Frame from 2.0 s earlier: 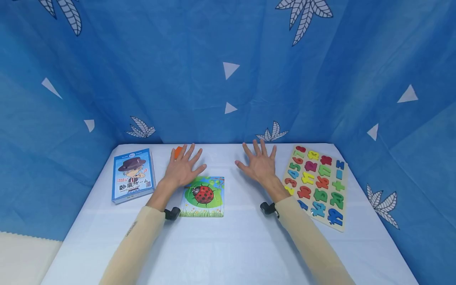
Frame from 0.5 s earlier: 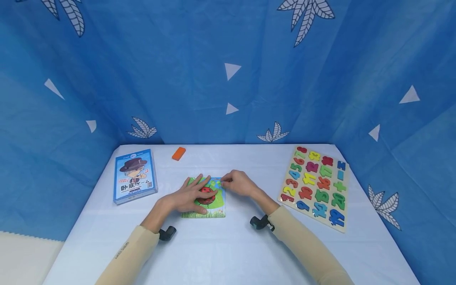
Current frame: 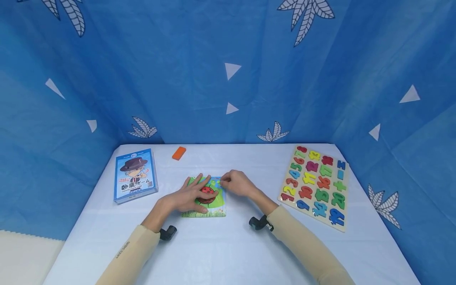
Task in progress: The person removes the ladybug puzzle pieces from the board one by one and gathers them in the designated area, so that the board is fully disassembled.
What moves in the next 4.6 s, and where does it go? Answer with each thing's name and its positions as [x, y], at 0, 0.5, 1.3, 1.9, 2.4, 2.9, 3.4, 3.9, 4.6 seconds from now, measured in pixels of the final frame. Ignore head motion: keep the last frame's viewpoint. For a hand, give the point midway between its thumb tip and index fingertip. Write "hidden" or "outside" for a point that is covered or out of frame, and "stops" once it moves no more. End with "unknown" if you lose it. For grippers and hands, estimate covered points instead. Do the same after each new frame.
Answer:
blue and green corner puzzle piece: [217, 184] [217, 184] [217, 185] [217, 184] [217, 184] [216, 183] [217, 182] [227, 181] [248, 180]
right hand: [219, 183] [219, 182] [220, 180] [218, 181] [216, 181] [216, 181] [217, 180] [229, 179] [249, 177]

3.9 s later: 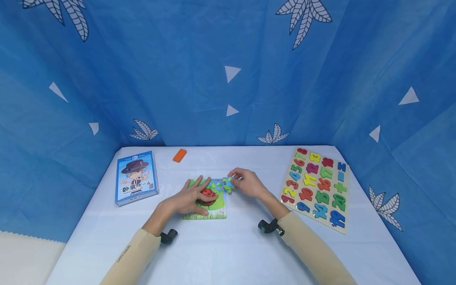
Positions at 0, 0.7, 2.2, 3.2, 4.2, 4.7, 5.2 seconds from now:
blue and green corner puzzle piece: [227, 183] [248, 182] [265, 181] stops
right hand: [229, 180] [249, 178] [267, 178] [267, 179] [266, 178] [253, 178] [227, 183]

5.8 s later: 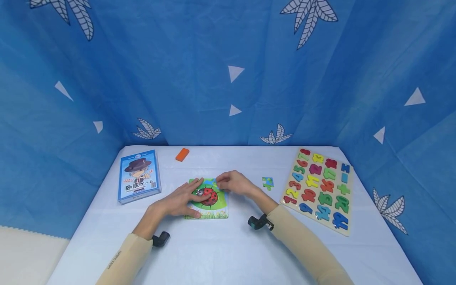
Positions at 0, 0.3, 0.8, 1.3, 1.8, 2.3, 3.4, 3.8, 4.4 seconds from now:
blue, green and red edge puzzle piece: [209, 184] [209, 184] [209, 184] [208, 184] [208, 185] [208, 184] [228, 179] [244, 178] [252, 180]
right hand: [215, 184] [215, 184] [213, 182] [211, 182] [209, 184] [209, 185] [230, 177] [246, 175] [254, 177]

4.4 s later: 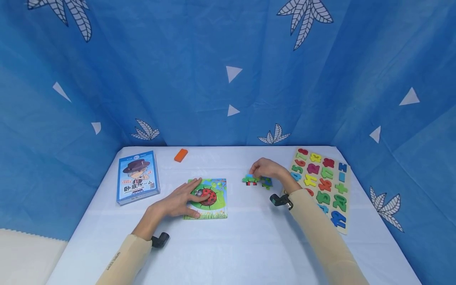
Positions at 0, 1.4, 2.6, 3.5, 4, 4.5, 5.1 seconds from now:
right hand: [252, 177] [253, 179] [254, 179] [254, 180] [253, 177] [229, 184] [205, 191]

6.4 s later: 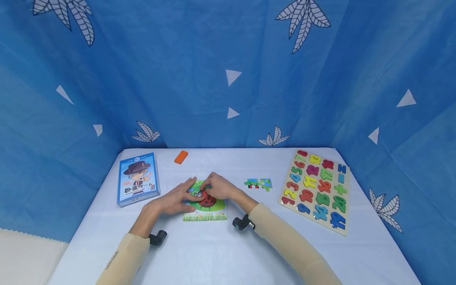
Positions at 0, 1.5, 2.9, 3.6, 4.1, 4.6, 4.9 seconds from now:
green corner puzzle piece with ladybug eye: [197, 188] [197, 188] [210, 181] [233, 182] [237, 182] stops
right hand: [201, 192] [198, 185] [209, 177] [232, 178] [236, 180] stops

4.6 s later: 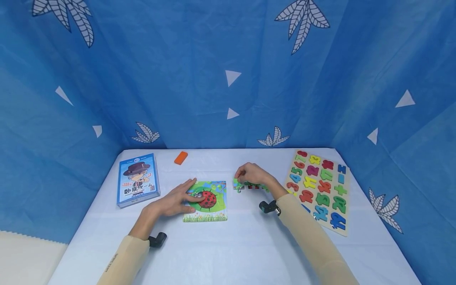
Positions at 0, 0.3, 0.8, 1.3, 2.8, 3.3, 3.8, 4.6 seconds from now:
right hand: [237, 181] [237, 181] [237, 181] [237, 181] [238, 181] [234, 182] [222, 195] [218, 198]

